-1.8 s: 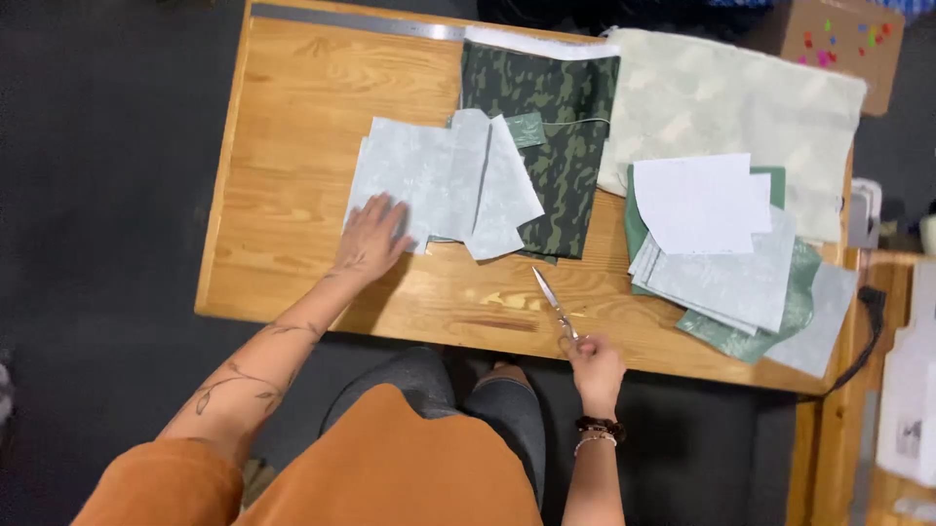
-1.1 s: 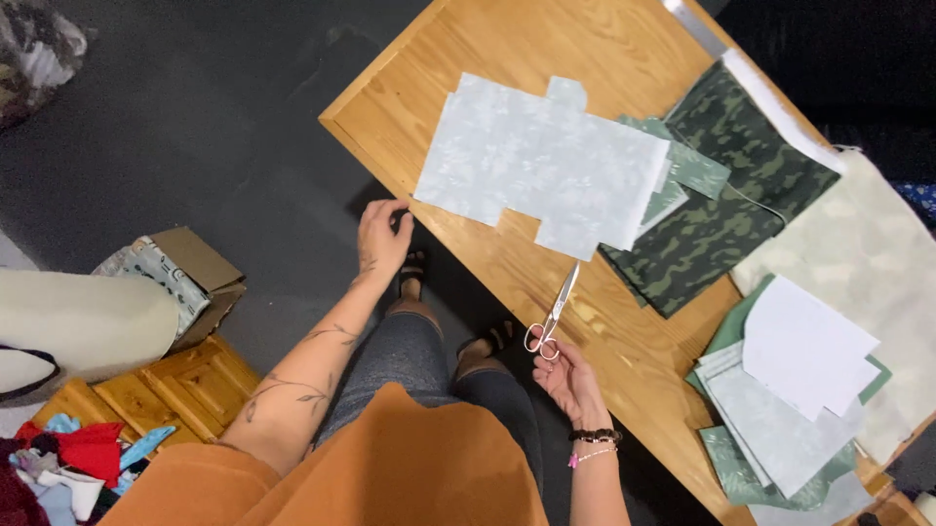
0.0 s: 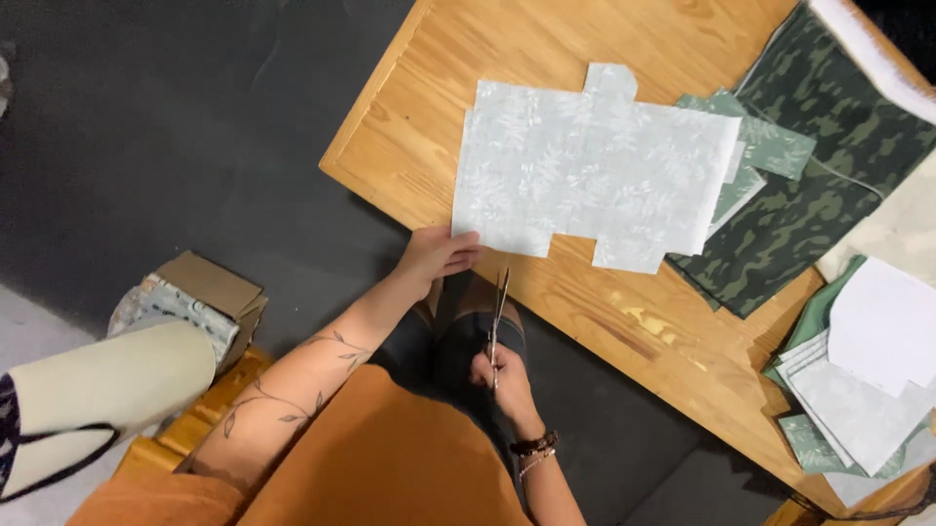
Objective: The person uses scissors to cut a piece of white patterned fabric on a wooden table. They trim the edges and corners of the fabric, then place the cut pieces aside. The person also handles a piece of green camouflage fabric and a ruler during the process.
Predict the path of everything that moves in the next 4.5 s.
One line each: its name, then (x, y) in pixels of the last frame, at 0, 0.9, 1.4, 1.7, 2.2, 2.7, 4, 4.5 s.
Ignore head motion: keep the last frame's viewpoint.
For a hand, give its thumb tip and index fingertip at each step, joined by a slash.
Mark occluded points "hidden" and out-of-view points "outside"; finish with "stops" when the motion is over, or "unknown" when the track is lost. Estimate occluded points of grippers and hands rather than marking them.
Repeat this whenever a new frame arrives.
metal scissors: (496, 324) (485, 285) (483, 286) (482, 287) (486, 270) (483, 260) (479, 254) (475, 248)
large white leaf-patterned fabric: (592, 171) (587, 173) (586, 175) (587, 175) (588, 174) (584, 175) (575, 179) (554, 180)
left hand: (482, 235)/(471, 234) (481, 244)/(473, 245) (479, 246)/(473, 251) (480, 246)/(477, 250) (478, 244)/(476, 249) (474, 245)/(472, 250) (465, 253)/(463, 257) (445, 250)/(447, 248)
right hand: (468, 357)/(473, 372) (459, 302)/(468, 332) (451, 304)/(468, 336) (446, 306)/(465, 341) (458, 293)/(464, 325) (454, 283)/(465, 322) (464, 277)/(467, 306) (473, 274)/(509, 290)

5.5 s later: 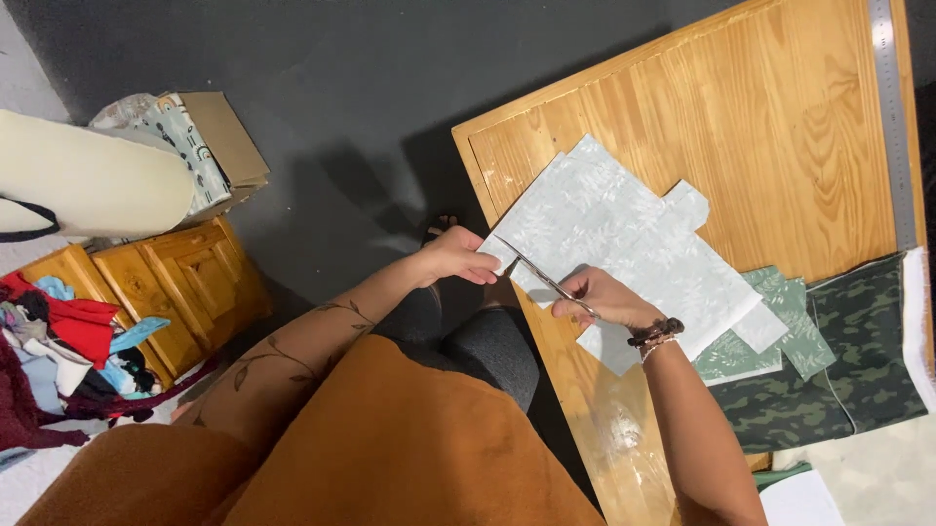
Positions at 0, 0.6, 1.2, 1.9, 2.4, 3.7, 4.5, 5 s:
metal scissors: (543, 276) (540, 274) (527, 267) (596, 245) (655, 300) (453, 278) (464, 265) (463, 265)
large white leaf-patterned fabric: (617, 245) (616, 244) (610, 241) (627, 259) stops
left hand: (505, 270)/(498, 262) (503, 265)/(495, 259) (495, 266)/(491, 259) (516, 251)/(508, 243) (657, 135)/(645, 115) (483, 237)/(479, 232) stops
right hand: (541, 316)/(575, 319) (538, 316)/(569, 316) (521, 301)/(558, 303) (576, 260)/(571, 300) (631, 304)/(594, 325) (416, 291)/(417, 312) (427, 265)/(424, 300) (422, 268)/(423, 307)

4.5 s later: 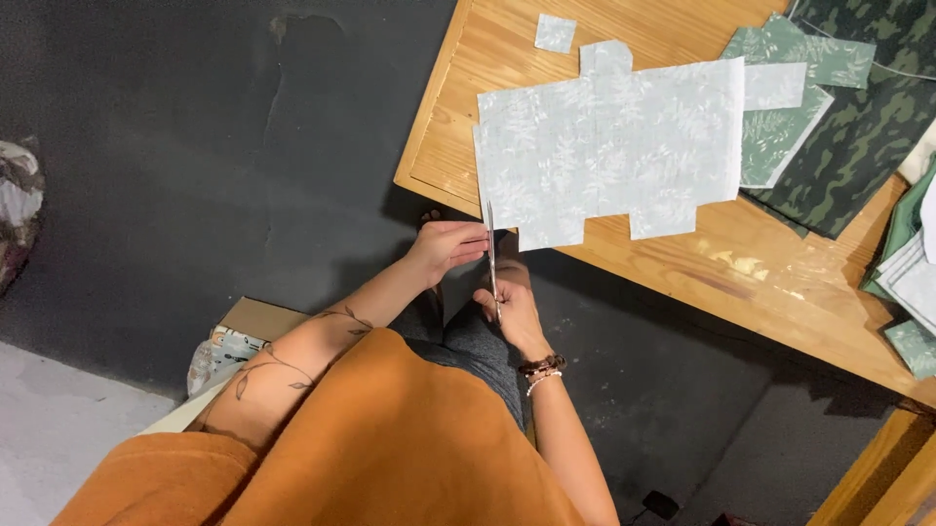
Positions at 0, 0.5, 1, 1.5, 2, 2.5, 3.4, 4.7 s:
metal scissors: (493, 263) (492, 263) (491, 243) (490, 233) (488, 229) (485, 217) (475, 206) (468, 185)
left hand: (487, 228)/(483, 228) (487, 228)/(483, 229) (485, 230)/(482, 229) (480, 231)/(478, 231) (485, 211)/(477, 210) (479, 217)/(476, 219) (470, 226)/(469, 225) (462, 236)/(460, 237)
right hand: (466, 288)/(489, 314) (466, 293)/(493, 319) (466, 269)/(486, 300) (467, 256)/(490, 287) (464, 253)/(486, 289) (461, 239)/(483, 276) (452, 229)/(478, 266) (445, 207)/(471, 245)

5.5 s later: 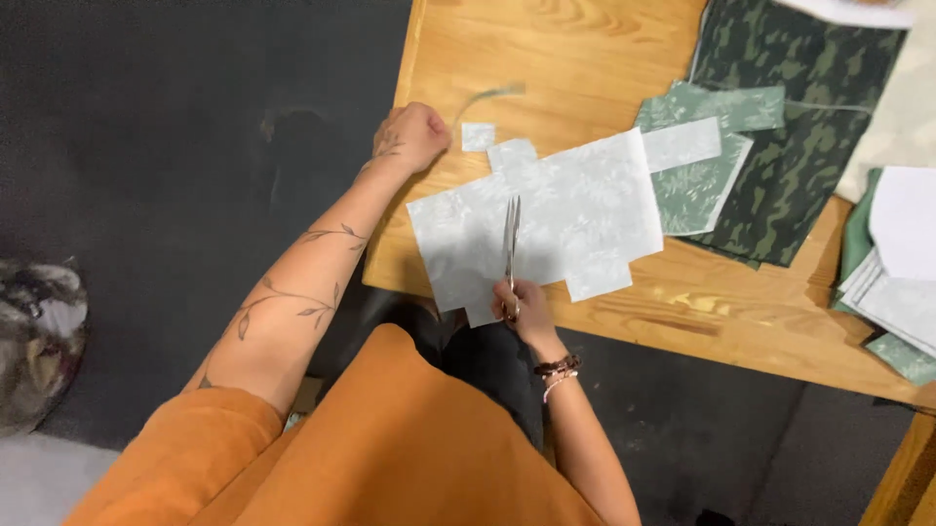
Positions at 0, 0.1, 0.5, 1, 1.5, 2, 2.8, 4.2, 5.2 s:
metal scissors: (510, 256) (511, 254) (493, 261) (384, 308) (403, 276) (402, 273) (395, 273) (404, 256) (416, 237)
large white leaf-patterned fabric: (538, 224) (538, 224) (538, 224) (538, 224) (531, 243) (531, 243) (533, 243) (528, 239) (529, 234)
left hand: (447, 137)/(445, 137) (426, 146)/(425, 145) (424, 216)/(418, 209) (422, 232)/(423, 219) (419, 240)/(416, 224) (418, 241)/(416, 228) (416, 242)/(414, 228) (411, 243)/(414, 234) (401, 241)/(405, 234)
right hand: (490, 278)/(495, 312) (487, 276)/(493, 307) (467, 271)/(456, 294) (356, 314)/(356, 340) (368, 280)/(362, 307) (367, 279)/(363, 312) (361, 276)/(355, 318) (366, 251)/(357, 293) (387, 233)/(365, 269)

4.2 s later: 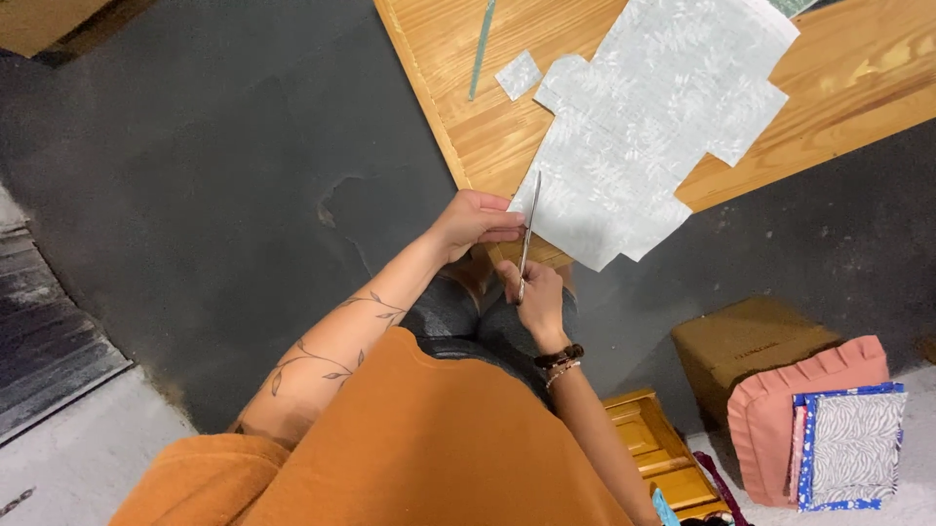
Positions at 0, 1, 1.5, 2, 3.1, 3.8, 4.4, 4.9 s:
metal scissors: (528, 237) (526, 213) (522, 214) (520, 213) (518, 202) (516, 199) (521, 191) (522, 190)
large white leaf-patterned fabric: (652, 129) (646, 127) (643, 129) (641, 128) (634, 128) stops
left hand: (527, 220)/(520, 211) (513, 226)/(509, 217) (508, 228)/(505, 219) (507, 227)/(503, 217) (496, 218)/(492, 224) (492, 218)/(487, 224) (489, 223)/(483, 227) (494, 211)/(483, 209)
right hand: (493, 256)/(510, 298) (499, 228)/(500, 273) (492, 233)/(501, 278) (488, 231)/(497, 279) (490, 219)/(499, 266) (492, 215)/(497, 265) (494, 201)/(493, 250) (494, 201)/(495, 250)

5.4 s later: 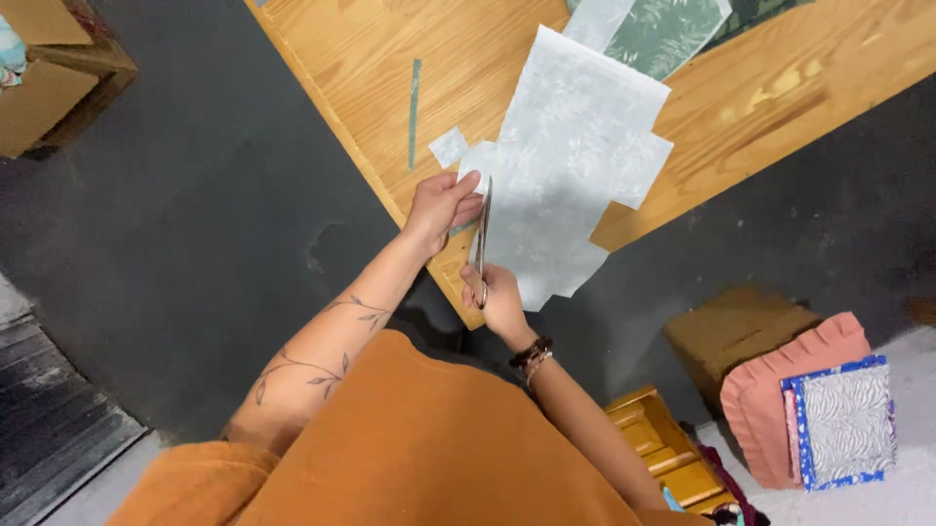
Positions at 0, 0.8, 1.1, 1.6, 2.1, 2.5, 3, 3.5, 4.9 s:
metal scissors: (483, 243) (466, 232) (463, 232) (465, 224) (463, 213) (461, 212) (463, 191) (458, 194) (466, 170)
large white leaf-patterned fabric: (567, 168) (552, 177) (550, 178) (547, 177) (544, 176) (543, 177) (540, 179) (537, 179) (536, 169)
tapered green and white fabric offcut: (461, 226) (451, 229) (449, 229) (447, 229) (448, 227) (446, 225) hidden hidden (442, 181)
rounded white fabric scrap: hidden hidden hidden hidden hidden hidden (456, 168) (454, 168) (444, 137)
left hand: (476, 174)/(475, 182) (471, 177)/(469, 192) (467, 179)/(464, 193) (463, 179)/(462, 190) (463, 179)/(462, 189) (462, 178)/(461, 186) (454, 180)/(455, 183) (452, 182)/(452, 185) (456, 139)/(462, 134)
right hand: (458, 256)/(465, 298) (433, 250)/(442, 285) (428, 245)/(441, 286) (436, 235)/(437, 277) (430, 225)/(433, 266) (426, 224)/(431, 266) (435, 202)/(431, 245) (425, 203)/(425, 248) (447, 181)/(428, 210)

